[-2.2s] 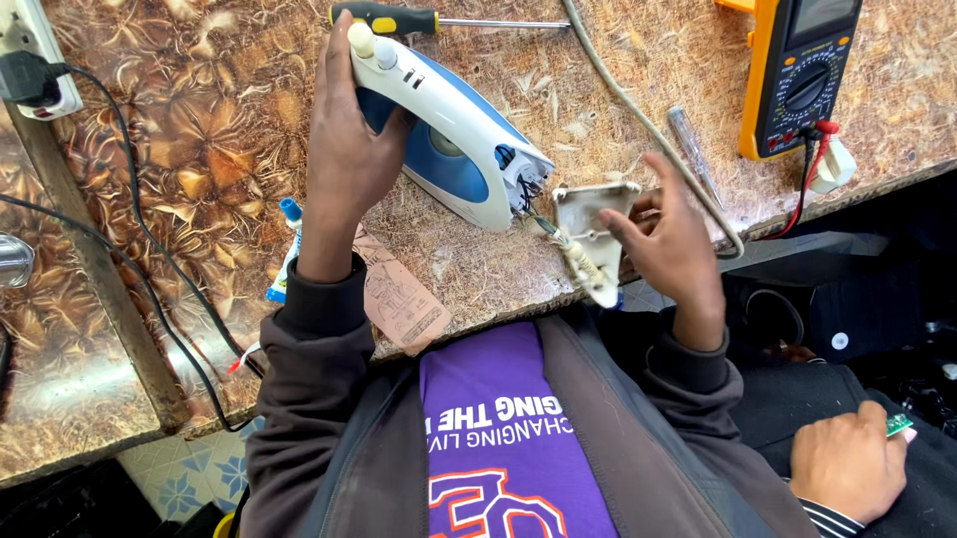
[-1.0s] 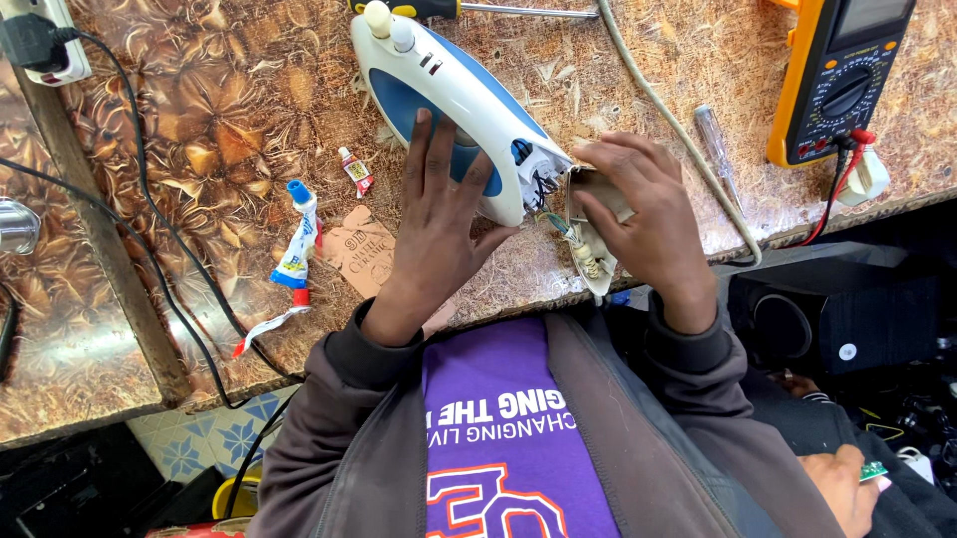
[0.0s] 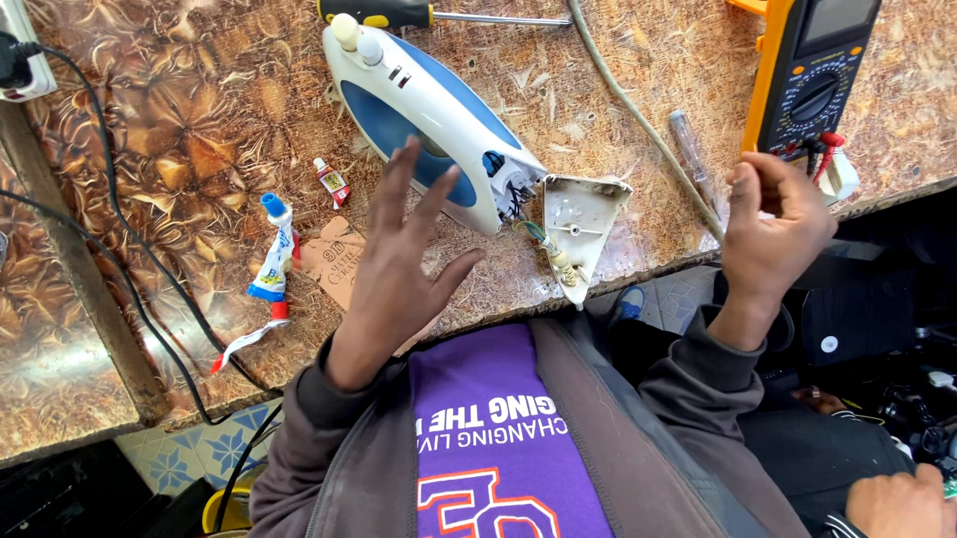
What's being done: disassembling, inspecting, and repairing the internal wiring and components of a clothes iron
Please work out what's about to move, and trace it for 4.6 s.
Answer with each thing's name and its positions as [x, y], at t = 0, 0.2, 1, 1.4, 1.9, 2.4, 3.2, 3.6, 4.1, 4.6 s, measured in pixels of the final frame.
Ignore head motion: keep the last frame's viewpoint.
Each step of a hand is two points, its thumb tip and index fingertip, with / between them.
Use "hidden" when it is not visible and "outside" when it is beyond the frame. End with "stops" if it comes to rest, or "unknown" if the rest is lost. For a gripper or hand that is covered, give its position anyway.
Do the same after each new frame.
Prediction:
white and blue clothes iron: [426, 123] [426, 123] [426, 123] [426, 123] [433, 133] [427, 152] stops
orange and black multimeter: [810, 75] [810, 75] [810, 75] [810, 75] [810, 75] [810, 75] [826, 55] [867, 66] [825, 41] [746, 53]
left hand: [483, 250]/[455, 170] [424, 253]/[400, 194] [294, 262]/[293, 240] [452, 287]/[440, 222] [414, 249]/[430, 211] [412, 268]/[433, 230] stops
right hand: [746, 162]/[744, 158] [677, 178]/[715, 144] [669, 163]/[685, 133] [482, 261]/[516, 117] [460, 253]/[510, 155] [466, 273]/[505, 164] [762, 96]/[909, 21] [846, 100]/[905, 27] [771, 95]/outside [837, 27]/[819, 53]

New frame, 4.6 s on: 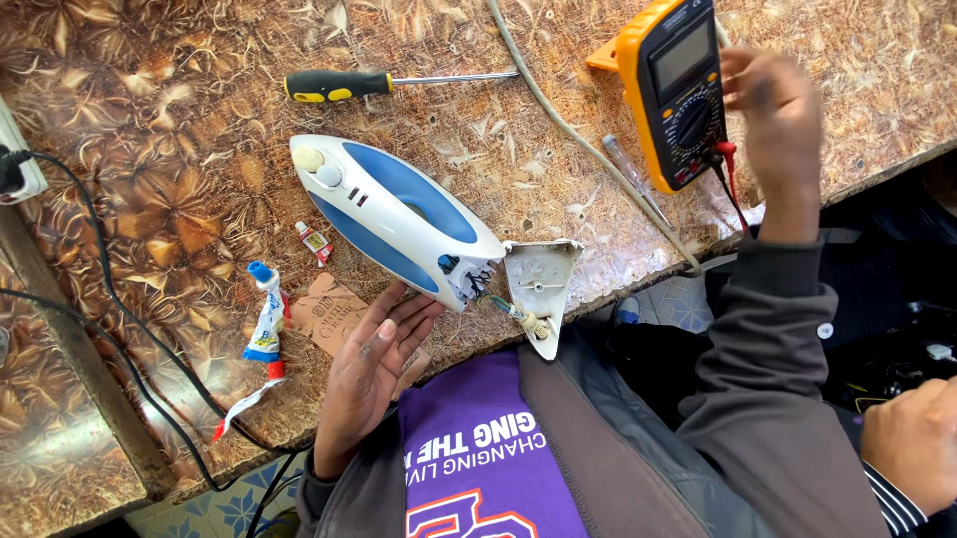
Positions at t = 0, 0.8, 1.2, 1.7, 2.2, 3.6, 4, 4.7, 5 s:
small white connector piece: hidden hidden [473, 352] [438, 378] [434, 365] [420, 334] [412, 340] [421, 341] [408, 347]
left hand: [390, 327]/[405, 283] [380, 356]/[379, 300] [413, 377]/[417, 345] [427, 387]/[427, 369] [416, 379]/[414, 364] [414, 349]/[413, 336] [403, 347]/[396, 341] [416, 350]/[416, 336] [407, 345]/[397, 336]
right hand: [739, 65]/[730, 88] [719, 50]/[718, 39] [478, 370]/[472, 339] [453, 389]/[449, 366] [451, 368]/[449, 345] [453, 327]/[451, 346] [422, 337]/[427, 333] [425, 347]/[422, 328] [413, 347]/[406, 342]

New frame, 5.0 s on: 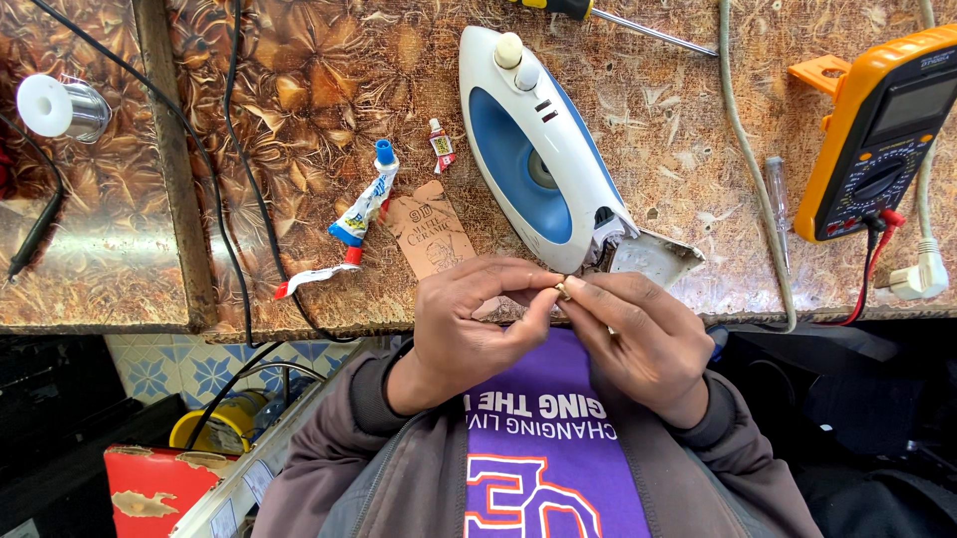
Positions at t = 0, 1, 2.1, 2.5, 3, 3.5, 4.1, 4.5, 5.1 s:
small white connector piece: [562, 288] [561, 295] [581, 329] [591, 332] [592, 315] [592, 300] [600, 303] [595, 307] [593, 310]
left hand: [559, 286]/[556, 273] [541, 286]/[542, 293] [575, 327]/[569, 330] [556, 279]/[543, 263] [596, 257]/[591, 199] [584, 288]/[596, 281] [591, 296]/[601, 281] [590, 301]/[595, 287] [587, 311]/[596, 302]
right hand: [564, 290]/[565, 283] [567, 303]/[568, 287] [586, 337]/[584, 318] [598, 341]/[596, 326] [610, 283]/[612, 262] [591, 309]/[608, 293] [606, 310]/[612, 293] [591, 321]/[605, 298] [588, 319]/[603, 305]

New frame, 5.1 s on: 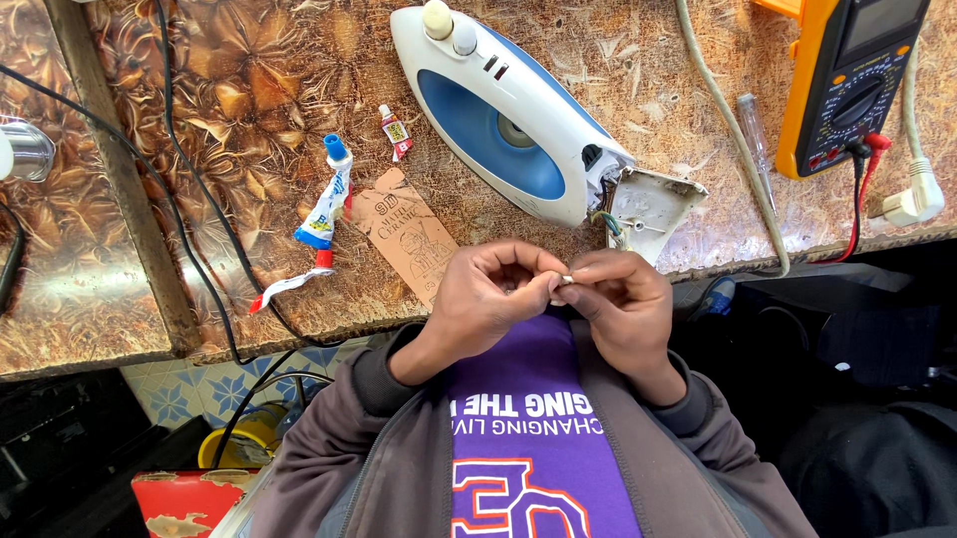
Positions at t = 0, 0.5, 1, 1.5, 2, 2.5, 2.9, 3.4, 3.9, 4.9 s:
small white connector piece: [567, 279] [572, 274] [559, 281] [549, 278] [540, 291] [539, 282] [552, 287] [558, 284] [560, 290] [585, 264]
left hand: [560, 281]/[567, 270] [558, 277]/[564, 259] [544, 277]/[544, 273] [519, 247]/[501, 218] [534, 292]/[539, 273] [532, 285]/[541, 269] [541, 286]/[554, 271] [552, 286]/[554, 274] [554, 293]/[559, 274] [575, 262]/[576, 241]
right hand: [564, 289]/[577, 273] [570, 284]/[581, 266] [558, 290]/[572, 273] [549, 291]/[552, 264] [542, 297]/[546, 290] [545, 282]/[545, 282] [561, 284]/[564, 277] [555, 282]/[563, 278] [559, 287]/[570, 280] [585, 257]/[588, 257]

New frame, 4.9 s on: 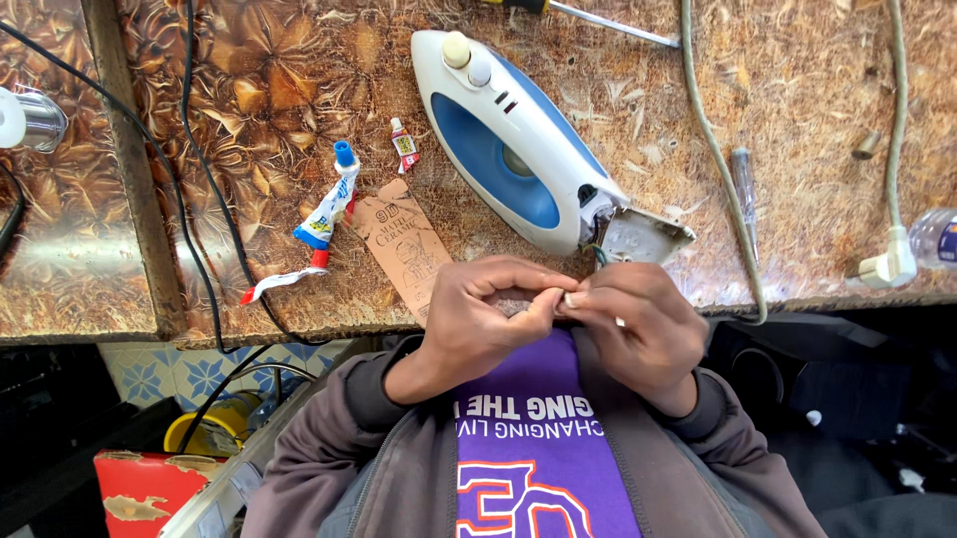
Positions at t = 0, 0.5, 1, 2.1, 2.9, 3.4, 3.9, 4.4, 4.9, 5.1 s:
small white connector piece: [571, 299] [643, 258] [679, 238] [684, 260] [597, 295] [578, 300] [561, 306] [552, 316] stops
left hand: [562, 296]/[565, 276] [645, 261]/[647, 232] [678, 229]/[697, 220] [708, 298]/[668, 266] [586, 283]/[591, 284] [557, 299]/[557, 295] [551, 321]/[551, 296] [548, 335]/[546, 316] stops
right hand: [572, 294]/[574, 293] [638, 269]/[647, 251] [668, 247]/[678, 238] [700, 259]/[693, 252] [594, 310]/[607, 295] [579, 311]/[592, 302] [570, 317]/[575, 310] [572, 314]/[569, 303] [557, 312]/[563, 304] [558, 304]/[557, 304]

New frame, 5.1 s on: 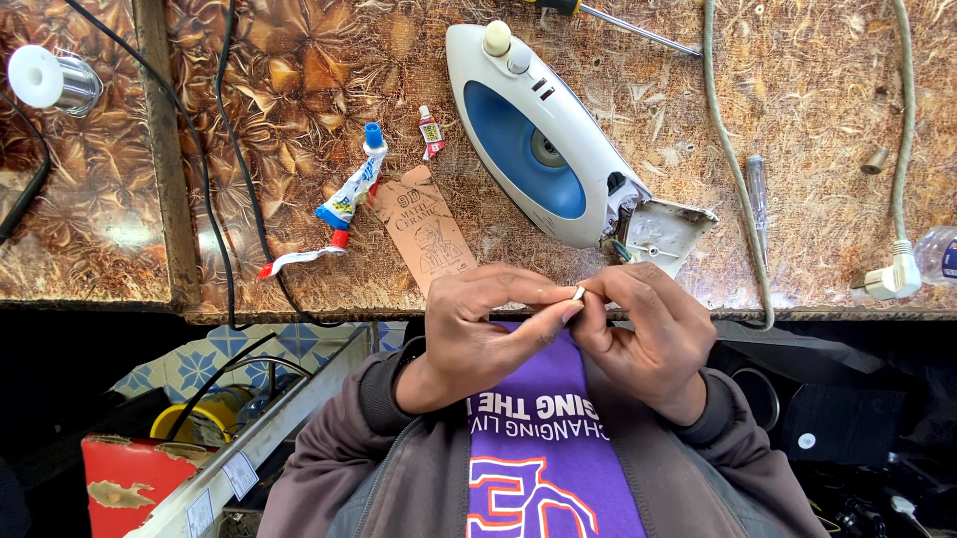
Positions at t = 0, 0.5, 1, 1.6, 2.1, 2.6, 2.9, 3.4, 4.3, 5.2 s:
small white connector piece: [577, 293] [573, 307] [580, 309] [578, 305] [582, 308] [553, 286] [560, 275] [556, 303] stops
clear-handled tester screwdriver: [758, 206] [758, 206] [758, 206] [758, 206] [758, 206] [758, 206] [761, 197] [818, 322] [658, 382] [654, 378]
left hand: [575, 307]/[573, 289] [566, 311]/[570, 304] [575, 313]/[582, 306] [570, 305]/[578, 308] [575, 314]/[575, 299] [548, 286]/[552, 279] [558, 288]/[571, 256] [563, 318]/[574, 277] [544, 311]/[556, 276] [551, 313]/[552, 286]
right hand: [587, 281]/[585, 283] [637, 309]/[620, 331] [599, 308]/[597, 293] [601, 300]/[595, 294] [601, 303]/[589, 315] [808, 199]/[813, 183] [754, 200]/[770, 192] [864, 314]/[756, 268] [607, 367]/[607, 334] [602, 359]/[602, 340]

